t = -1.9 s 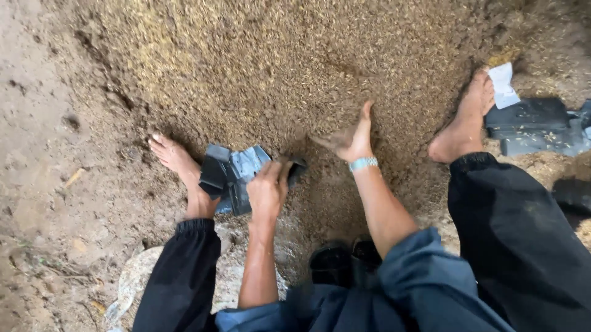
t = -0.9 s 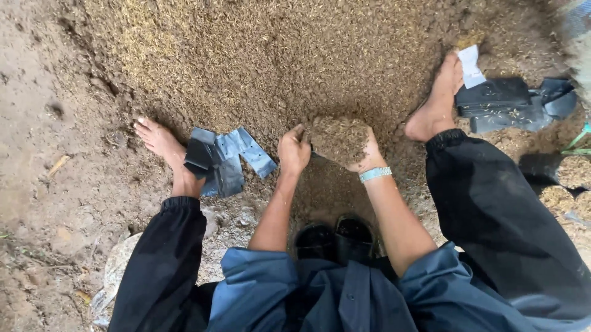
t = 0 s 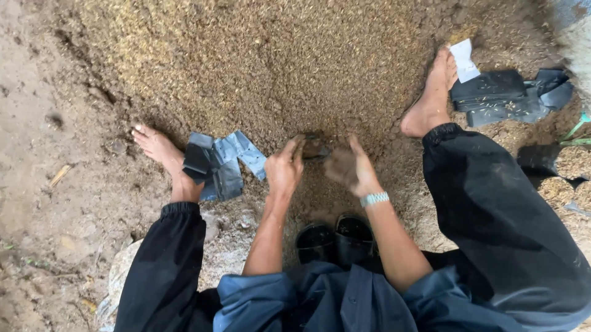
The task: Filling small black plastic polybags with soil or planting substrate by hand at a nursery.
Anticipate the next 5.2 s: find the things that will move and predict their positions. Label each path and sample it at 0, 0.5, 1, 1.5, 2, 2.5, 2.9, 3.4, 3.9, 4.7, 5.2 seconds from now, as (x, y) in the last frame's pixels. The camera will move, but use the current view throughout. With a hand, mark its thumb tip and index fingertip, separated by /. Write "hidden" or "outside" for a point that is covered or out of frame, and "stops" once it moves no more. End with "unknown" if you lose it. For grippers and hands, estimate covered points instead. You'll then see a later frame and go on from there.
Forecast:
small black plastic polybag: (314, 148) (326, 163) (326, 160) (321, 161) (323, 150) (305, 147) (299, 155) (315, 178) (312, 172) (328, 167) (329, 166)
left hand: (300, 145)/(304, 135) (317, 159)/(323, 154) (318, 160)/(314, 145) (316, 149)/(321, 143) (311, 145)/(315, 136) (291, 145)/(294, 135) (289, 155)/(299, 147) (316, 165)/(321, 162) (312, 160)/(318, 157) (321, 162)/(322, 161) (318, 164)/(317, 157)
right hand: (350, 135)/(352, 147) (374, 89)/(352, 91) (367, 90)/(345, 91) (375, 131)/(352, 134) (330, 159)/(331, 158) (358, 133)/(333, 149) (340, 80)/(324, 100) (345, 82)/(316, 92) (346, 68)/(328, 74) (318, 47)/(314, 49) (340, 38)/(356, 49)

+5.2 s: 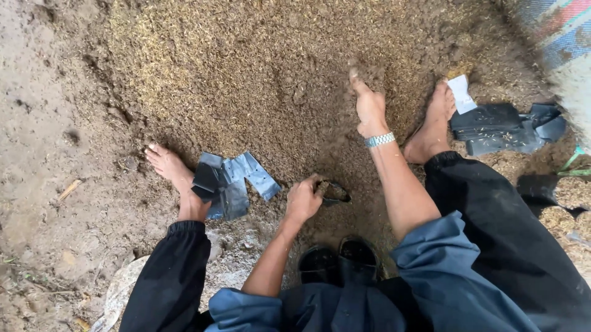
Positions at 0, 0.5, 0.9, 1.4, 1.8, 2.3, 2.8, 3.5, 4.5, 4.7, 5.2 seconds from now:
left hand: (323, 191)/(322, 184) (327, 189)/(328, 184) (327, 190)/(328, 184) (329, 190)/(326, 185) (329, 187)/(325, 181) (344, 155)/(324, 116) (345, 112)/(328, 102) (300, 69)/(282, 60) (299, 102)/(288, 95) (298, 106)/(293, 102) (305, 111)/(296, 100)
right hand: (346, 76)/(361, 86) (349, 78)/(350, 81) (337, 93)/(345, 88) (293, 120)/(289, 101) (323, 101)/(330, 90) (496, 16)/(486, 32) (382, 41)/(411, 39) (303, 76)/(293, 73) (301, 89)/(294, 79) (294, 98)/(297, 78) (310, 93)/(312, 81)

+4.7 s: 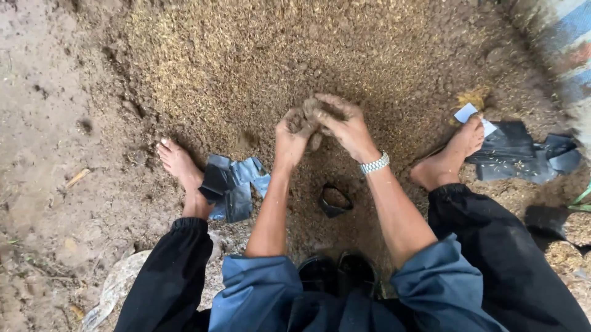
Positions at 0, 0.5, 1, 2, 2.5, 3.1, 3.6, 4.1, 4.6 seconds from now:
left hand: (315, 118)/(311, 114) (322, 124)/(313, 112) (326, 139)/(327, 115) (294, 142)/(279, 126) (287, 120)/(260, 123) (289, 114)/(267, 102) (294, 135)/(273, 124) (305, 112)/(287, 127) (354, 48)/(340, 58)
right hand: (312, 110)/(317, 91) (328, 106)/(331, 95) (344, 105)/(339, 98) (412, 82)/(396, 69) (440, 133)/(432, 140) (335, 66)/(347, 49) (457, 110)/(450, 118) (362, 84)/(358, 75) (365, 59)/(358, 56)

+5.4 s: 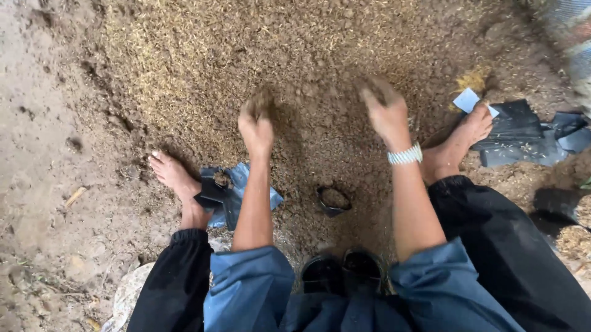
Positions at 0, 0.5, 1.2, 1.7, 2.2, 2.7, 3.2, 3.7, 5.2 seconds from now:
left hand: (268, 105)/(267, 99) (300, 132)/(282, 129) (280, 133)/(284, 140) (321, 123)/(299, 98) (330, 112)/(325, 99) (320, 111)/(311, 104) (307, 95)/(310, 90) (305, 112)/(308, 105) (281, 109)/(274, 86)
right hand: (361, 91)/(369, 83) (350, 120)/(351, 131) (326, 111)/(331, 88) (325, 110)/(322, 95) (320, 91)/(326, 88) (326, 95)/(327, 92) (330, 91)/(330, 94) (327, 104)/(325, 97) (345, 97)/(340, 93)

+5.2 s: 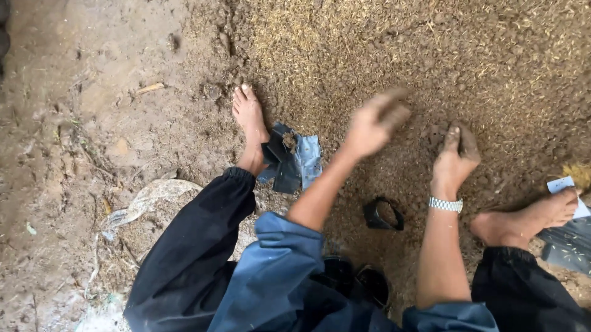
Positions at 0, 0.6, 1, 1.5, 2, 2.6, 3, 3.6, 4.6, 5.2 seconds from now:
small black plastic polybag: (383, 214) (383, 214) (383, 214) (383, 214) (383, 214) (390, 228) (382, 224) (387, 228) hidden (380, 220)
left hand: (390, 111)/(397, 87) (295, 58)/(294, 57) (446, 81)/(444, 67) (359, 143)/(339, 132) (409, 73)/(388, 72) (385, 214)/(394, 206) (374, 208)/(372, 207) (376, 220)/(377, 215) (364, 207)/(376, 197) (372, 218)/(383, 207)
right hand: (456, 128)/(452, 123) (479, 102)/(462, 102) (476, 110)/(474, 107) (465, 173)/(446, 184) (482, 114)/(512, 112) (442, 223)/(413, 230) (437, 217)/(386, 218) (419, 136)/(397, 143) (432, 211)/(399, 205) (388, 222)/(386, 217)

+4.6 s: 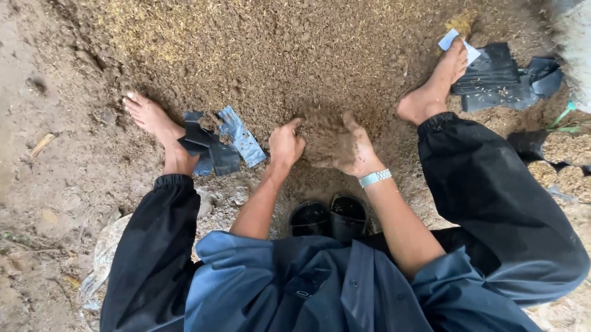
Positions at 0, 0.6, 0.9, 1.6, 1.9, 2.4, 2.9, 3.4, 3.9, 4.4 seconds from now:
small black plastic polybag: hidden (315, 141) (322, 139) (297, 124) (325, 136) (321, 141) (314, 132) (308, 123) (314, 134) (312, 134)
left hand: (301, 138)/(307, 123) (312, 143)/(316, 128) (309, 142)/(304, 125) (297, 134)/(305, 126) (312, 131)/(312, 129) (312, 131)/(309, 127) (307, 123)/(308, 121) (301, 129)/(302, 120) (301, 133)/(299, 129) (299, 127)/(298, 123)
right hand: (349, 106)/(324, 118) (326, 140)/(323, 136) (334, 137)/(333, 131) (337, 84)/(310, 90) (349, 49)/(325, 44) (380, 59)/(356, 63) (372, 78)/(346, 81) (315, 123)/(320, 108) (327, 131)/(329, 131) (319, 122)/(322, 119)

